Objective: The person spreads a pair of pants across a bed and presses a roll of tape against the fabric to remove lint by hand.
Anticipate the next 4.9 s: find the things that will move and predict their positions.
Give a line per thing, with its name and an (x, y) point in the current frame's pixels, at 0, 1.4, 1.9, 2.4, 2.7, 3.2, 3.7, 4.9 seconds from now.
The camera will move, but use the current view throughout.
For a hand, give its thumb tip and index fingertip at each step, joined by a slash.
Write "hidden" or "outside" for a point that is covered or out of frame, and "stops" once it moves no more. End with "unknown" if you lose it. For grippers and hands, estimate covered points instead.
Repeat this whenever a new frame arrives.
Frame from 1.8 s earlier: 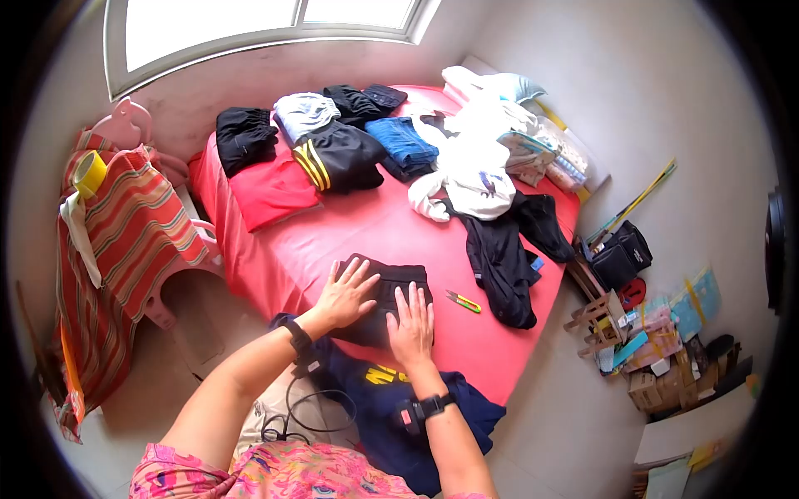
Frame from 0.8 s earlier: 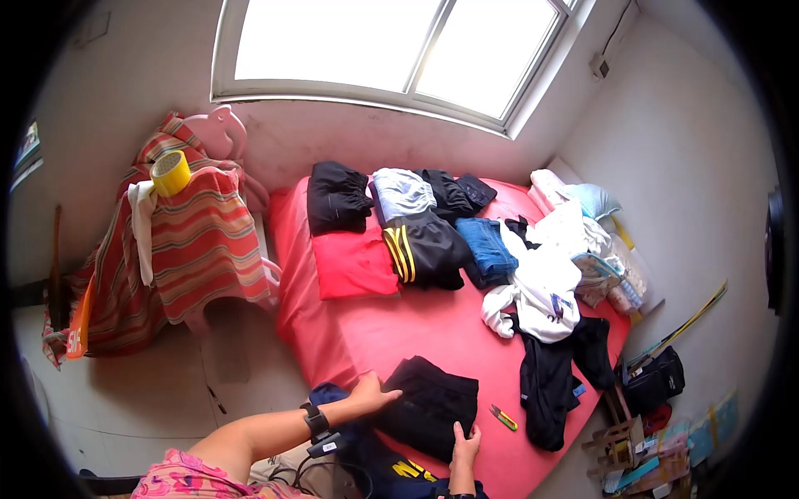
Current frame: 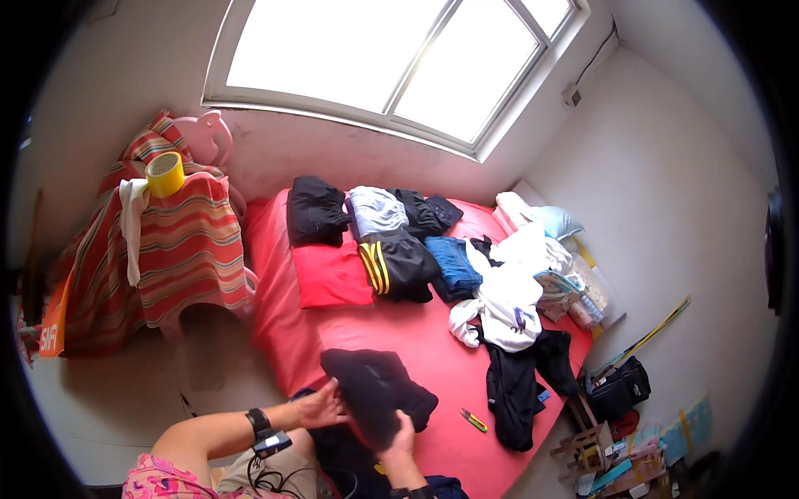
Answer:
folded black garment: (377, 393) (337, 178) (326, 206) stops
long black pants: (513, 393) (513, 393) (513, 393) (513, 393) (513, 393) (513, 393) (513, 393) (536, 420)
white sweatshirt with black trim: (508, 309) (508, 309) (508, 309) (508, 309) (508, 309) (508, 309) (508, 309) (517, 332)
left hand: (336, 379)/(359, 390) (316, 175)/(321, 180) (310, 206)/(310, 205) (342, 230)/(338, 209) (334, 220)/(334, 202) (389, 407)/(399, 376) (394, 424)/(396, 387) unknown
right hand: (397, 410)/(381, 404) (401, 409)/(426, 397) unknown

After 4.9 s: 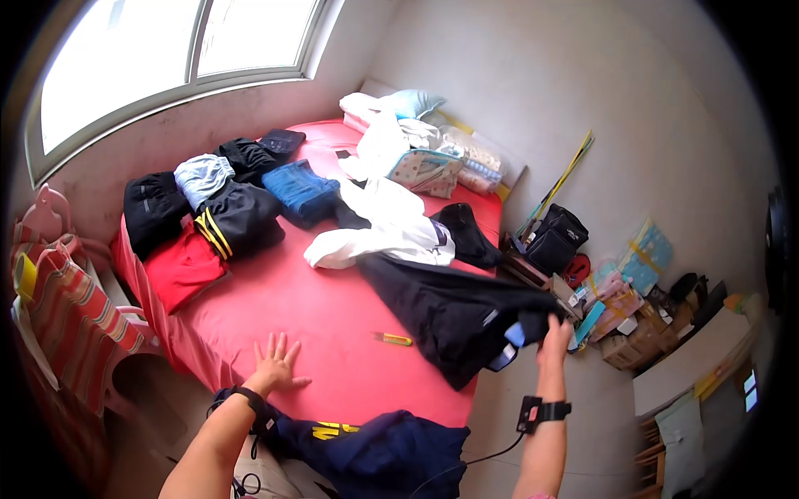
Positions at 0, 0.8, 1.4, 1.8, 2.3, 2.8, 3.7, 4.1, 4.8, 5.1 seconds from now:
long black pants: (459, 312) (428, 344) (481, 258) (545, 270) (581, 404) (533, 479) (370, 435) (358, 432) (366, 440) (360, 441)
white sweatshirt with black trim: (390, 227) (397, 236) (387, 211) (412, 239) (432, 268) stops
right hand: (549, 312)/(550, 305) (390, 375)/(426, 335) (535, 206)/(538, 205) (606, 264)/(610, 253) (644, 423)/(654, 405) outside outside (441, 466)/(471, 436) (466, 480)/(468, 470) (470, 445)/(487, 430)

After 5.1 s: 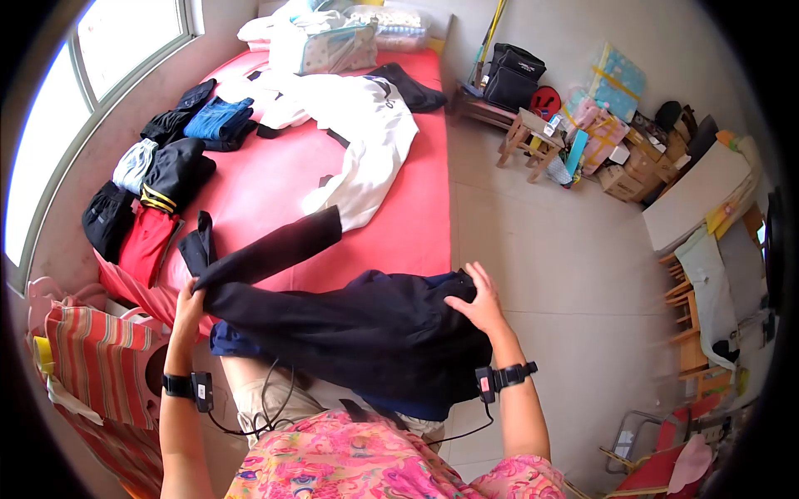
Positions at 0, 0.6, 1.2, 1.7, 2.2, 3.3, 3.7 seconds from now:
long black pants: (350, 324) (361, 303) (367, 317) (361, 315) (340, 307) (348, 300) (330, 305)
left hand: (203, 286)/(208, 281) (132, 179)/(145, 158) (239, 241)/(235, 235) (259, 209)/(257, 209) (186, 275)/(198, 271) (209, 240)/(226, 248) (202, 260)/(205, 281)
right hand: (452, 292)/(466, 270) (525, 337)/(544, 338) (497, 368)/(506, 362) (491, 352)/(501, 347) (531, 338)/(530, 342) (543, 365)/(544, 359) (505, 368)/(514, 348)

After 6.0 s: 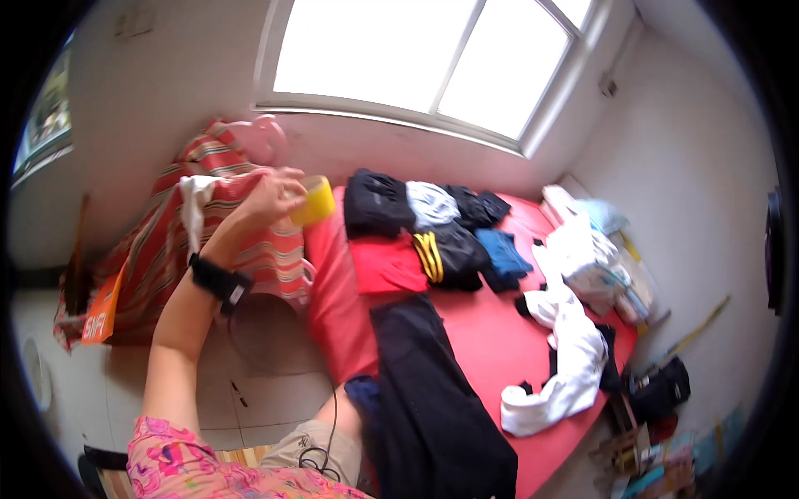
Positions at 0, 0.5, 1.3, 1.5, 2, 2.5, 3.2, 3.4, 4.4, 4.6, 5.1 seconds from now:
yellow tape roll: hidden (527, 477) outside outside (469, 470) (467, 476) (414, 446) (421, 436) (460, 435) stops

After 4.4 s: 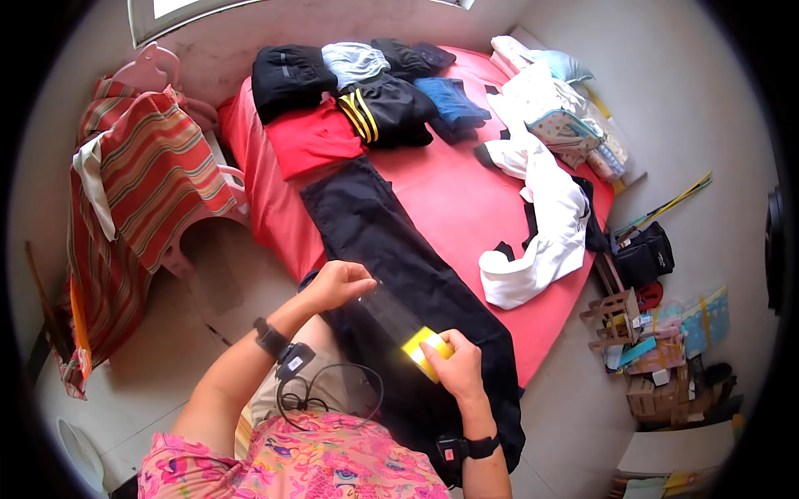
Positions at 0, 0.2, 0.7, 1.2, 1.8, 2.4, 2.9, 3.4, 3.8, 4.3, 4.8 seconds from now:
yellow tape roll: (428, 353) (417, 338) (419, 338) (425, 316) (417, 314) (427, 305) (394, 353) (416, 383) (516, 422) (505, 392) (548, 406)
left hand: (375, 285)/(369, 286) (372, 280)/(364, 275) (369, 277)/(362, 272) (367, 258)/(357, 251) (368, 281)/(363, 279) (363, 244)/(355, 236) (409, 325)/(408, 313) (422, 352)/(421, 340) (444, 322)/(456, 307) (379, 239)/(365, 208) (382, 245)/(366, 207)
right hand: (421, 343)/(434, 342) (411, 318)/(427, 323) (412, 317)/(428, 322) (416, 304)/(436, 307) (404, 305)/(420, 304) (422, 295)/(437, 284) (399, 347)/(403, 327) (412, 354)/(405, 354) (505, 380)/(505, 392) (470, 362)/(484, 368) (527, 371)/(535, 380)

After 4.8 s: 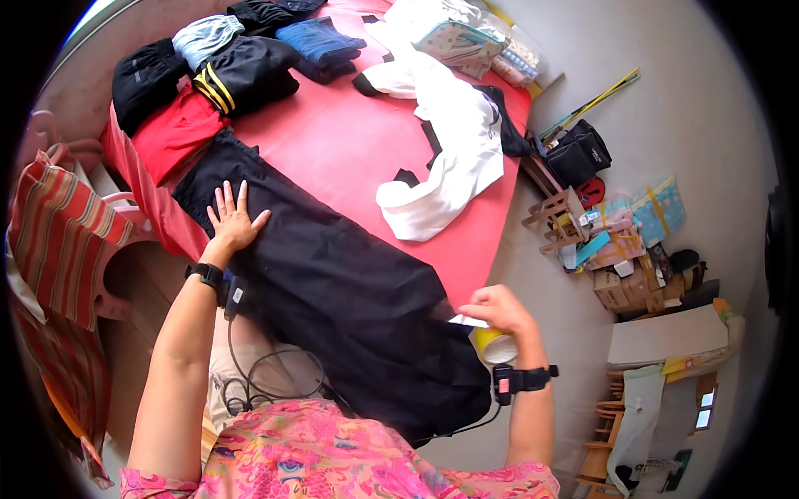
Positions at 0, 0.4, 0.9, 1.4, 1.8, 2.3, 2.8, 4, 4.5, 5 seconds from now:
yellow tape roll: (497, 342) (445, 291) (484, 291) (453, 287) (504, 287) (468, 307) (512, 297) (410, 300) (440, 307) (465, 305)
right hand: (460, 309)/(473, 316) (405, 265)/(423, 266) (448, 259)/(463, 265) (411, 265)/(424, 266) (476, 254)/(487, 260) (427, 288)/(442, 290) (490, 263)/(497, 271) (358, 298)/(372, 290) (396, 280)/(413, 279) (421, 274)/(439, 280)

